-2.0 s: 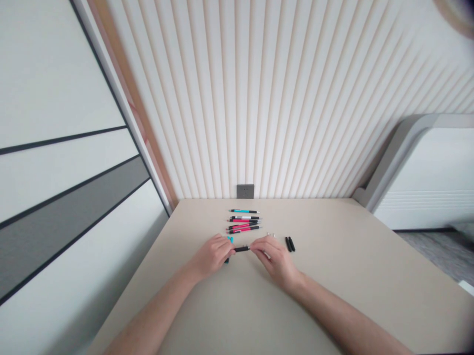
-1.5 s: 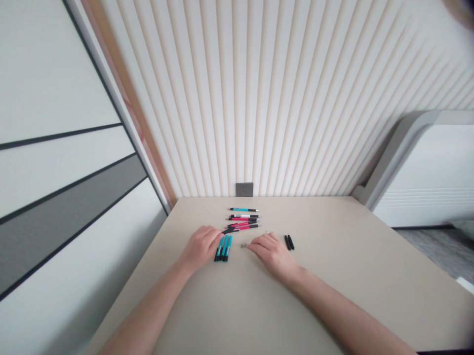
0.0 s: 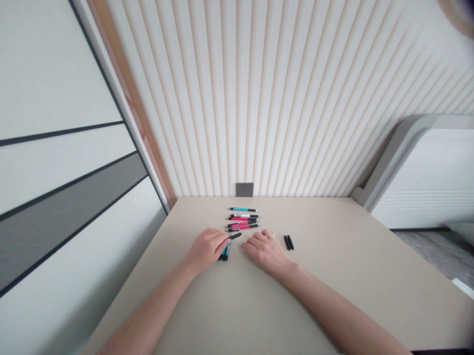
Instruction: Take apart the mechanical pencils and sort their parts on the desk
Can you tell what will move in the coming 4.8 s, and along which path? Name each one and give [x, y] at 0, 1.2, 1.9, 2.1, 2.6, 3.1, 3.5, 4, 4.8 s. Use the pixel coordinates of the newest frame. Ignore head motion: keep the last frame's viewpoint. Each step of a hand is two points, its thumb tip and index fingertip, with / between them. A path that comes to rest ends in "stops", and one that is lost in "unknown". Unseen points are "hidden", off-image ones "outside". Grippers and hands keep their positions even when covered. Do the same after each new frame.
black pencil grip: [236, 236] [296, 231] [294, 241] stops
pink pencil barrel: [238, 229] [238, 229] [238, 229] [238, 229] [239, 223] [242, 238] [242, 239] [244, 237] [242, 234]
black pencil grip: [253, 226] [253, 226] [253, 226] [253, 226] [254, 223] [259, 237] [259, 236] [261, 235] [260, 232]
silver cone tip: [260, 225] [260, 225] [260, 225] [260, 225] [261, 223] [264, 230] [267, 236] [268, 235] [267, 232]
left hand: [230, 240]/[230, 244] [225, 235]/[229, 233] [237, 227]/[237, 229] [237, 228]/[239, 230] [236, 223]/[236, 224] [236, 245]/[240, 238] [233, 242]/[237, 235] [231, 241]/[236, 237] [229, 237]/[234, 235]
right hand: [248, 249]/[245, 248] [300, 233]/[303, 240] [297, 227]/[298, 233] [298, 224]/[297, 231] [287, 218]/[285, 226] [264, 236]/[261, 243] [266, 232]/[269, 246] [269, 230]/[271, 247] [271, 235]/[265, 232]

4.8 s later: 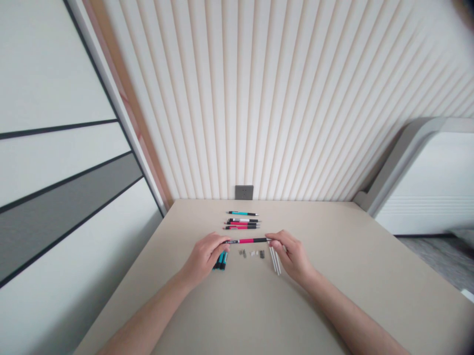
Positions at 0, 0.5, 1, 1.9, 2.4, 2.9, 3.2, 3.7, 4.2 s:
pink pencil barrel: [241, 241] [240, 241] [238, 240] [231, 231] [231, 232] [232, 233] [232, 233] [241, 246] [241, 248]
black pencil grip: [260, 240] [260, 240] [257, 240] [249, 228] [249, 229] [250, 232] [250, 231] [259, 247] [260, 248]
silver cone tip: [268, 240] [268, 240] [267, 240] hidden hidden hidden [245, 253] stops
left hand: [227, 245]/[232, 243] [226, 244]/[232, 241] [225, 243]/[231, 241] [220, 236]/[224, 232] [221, 237]/[225, 234] [222, 238]/[227, 234] [222, 237]/[226, 234] [229, 248]/[234, 242] [228, 249]/[232, 247]
right hand: [273, 243]/[265, 239] [271, 239]/[266, 246] [269, 240]/[264, 242] [254, 249]/[246, 242] [251, 249]/[245, 244] [249, 253]/[241, 242] [251, 254]/[243, 248] [266, 246]/[265, 259] [264, 251]/[263, 254]

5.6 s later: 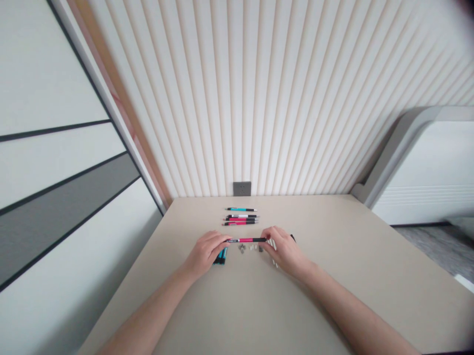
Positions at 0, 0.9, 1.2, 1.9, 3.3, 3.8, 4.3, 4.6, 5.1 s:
pink pencil barrel: [239, 241] [242, 243] [241, 243] [237, 235] [239, 251] [236, 243] [230, 235] [227, 233] [224, 228]
black pencil grip: [259, 240] [262, 244] [263, 242] [271, 239] [259, 258] stops
thin white refill tube: hidden hidden hidden [258, 236] [244, 265] stops
left hand: [227, 244]/[232, 239] [230, 247]/[236, 242] [230, 247]/[234, 242] [224, 239]/[229, 236] [232, 247]/[232, 246] [224, 240]/[227, 239] [221, 235]/[223, 233] [220, 234]/[222, 231] [217, 231]/[219, 228]
right hand: [261, 243]/[261, 240] [258, 247]/[256, 241] [258, 246]/[257, 242] [266, 239]/[263, 241] [249, 262]/[242, 257] [251, 252]/[247, 253] [265, 239]/[264, 242] [262, 242]/[259, 242] [261, 241]/[255, 240]

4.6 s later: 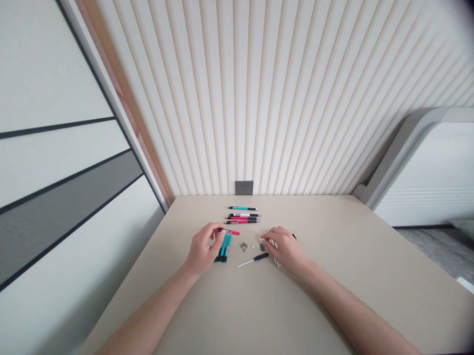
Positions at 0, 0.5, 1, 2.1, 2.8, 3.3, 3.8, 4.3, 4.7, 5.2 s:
pink pencil barrel: [230, 232] [221, 228] [208, 221] [203, 244] [206, 246] [208, 248] [210, 249] [218, 241] stops
left hand: [222, 232]/[225, 229] [219, 229]/[221, 226] [206, 226]/[207, 223] [210, 246]/[215, 237] [213, 244]/[212, 249] [214, 246]/[214, 248] [216, 246]/[217, 247] [216, 244]/[218, 245] [218, 245]/[224, 241] [234, 260]/[241, 250]
right hand: [264, 241]/[261, 241] [263, 240]/[257, 239] [266, 236]/[259, 235] [266, 234]/[262, 234] [263, 234]/[260, 236] [261, 233]/[258, 234] [259, 239]/[255, 240] [262, 239]/[256, 238] [263, 256]/[260, 257] [259, 258]/[256, 257]

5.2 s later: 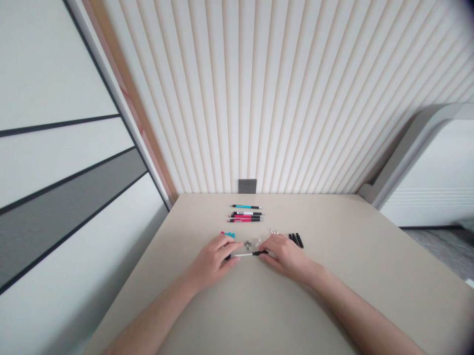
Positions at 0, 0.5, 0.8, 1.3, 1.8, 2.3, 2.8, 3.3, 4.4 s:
thin white refill tube: [246, 254] [245, 250] [239, 243] [241, 241] [256, 242] [283, 227] [281, 246] stops
left hand: [238, 258]/[245, 248] [235, 252]/[240, 251] [230, 245]/[234, 246] [230, 246]/[232, 245] [246, 249]/[248, 251] [256, 265]/[259, 259] [254, 265]/[256, 267] stops
right hand: [263, 256]/[260, 255] [264, 255]/[253, 251] [266, 255]/[256, 252] [263, 262]/[256, 262] [260, 248]/[253, 249] [283, 223]/[288, 236] [280, 235]/[289, 247] [279, 254]/[280, 248] [285, 262]/[280, 256]

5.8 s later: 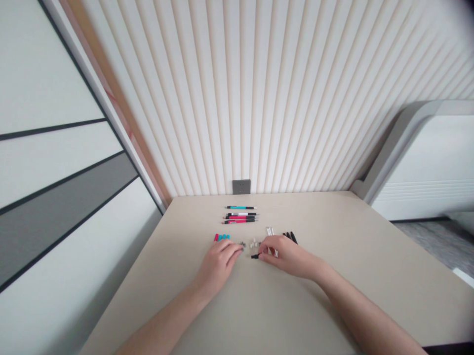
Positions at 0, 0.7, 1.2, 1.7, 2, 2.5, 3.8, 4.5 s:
black pencil grip: [257, 256] [252, 260] [256, 259] [249, 254] [250, 255] [251, 260] [301, 225] [298, 237]
left hand: [240, 251]/[244, 250] [245, 259]/[248, 259] [249, 267]/[257, 257] [248, 265]/[253, 263] [243, 266]/[252, 265] [244, 261]/[251, 261] [223, 238]/[227, 233] [220, 235]/[223, 228]
right hand: [262, 256]/[260, 259] [252, 264]/[252, 268] [271, 243]/[275, 252] [269, 246]/[273, 253] [269, 245]/[270, 249] [257, 260]/[254, 254] [298, 226]/[296, 226] [300, 233]/[297, 233]

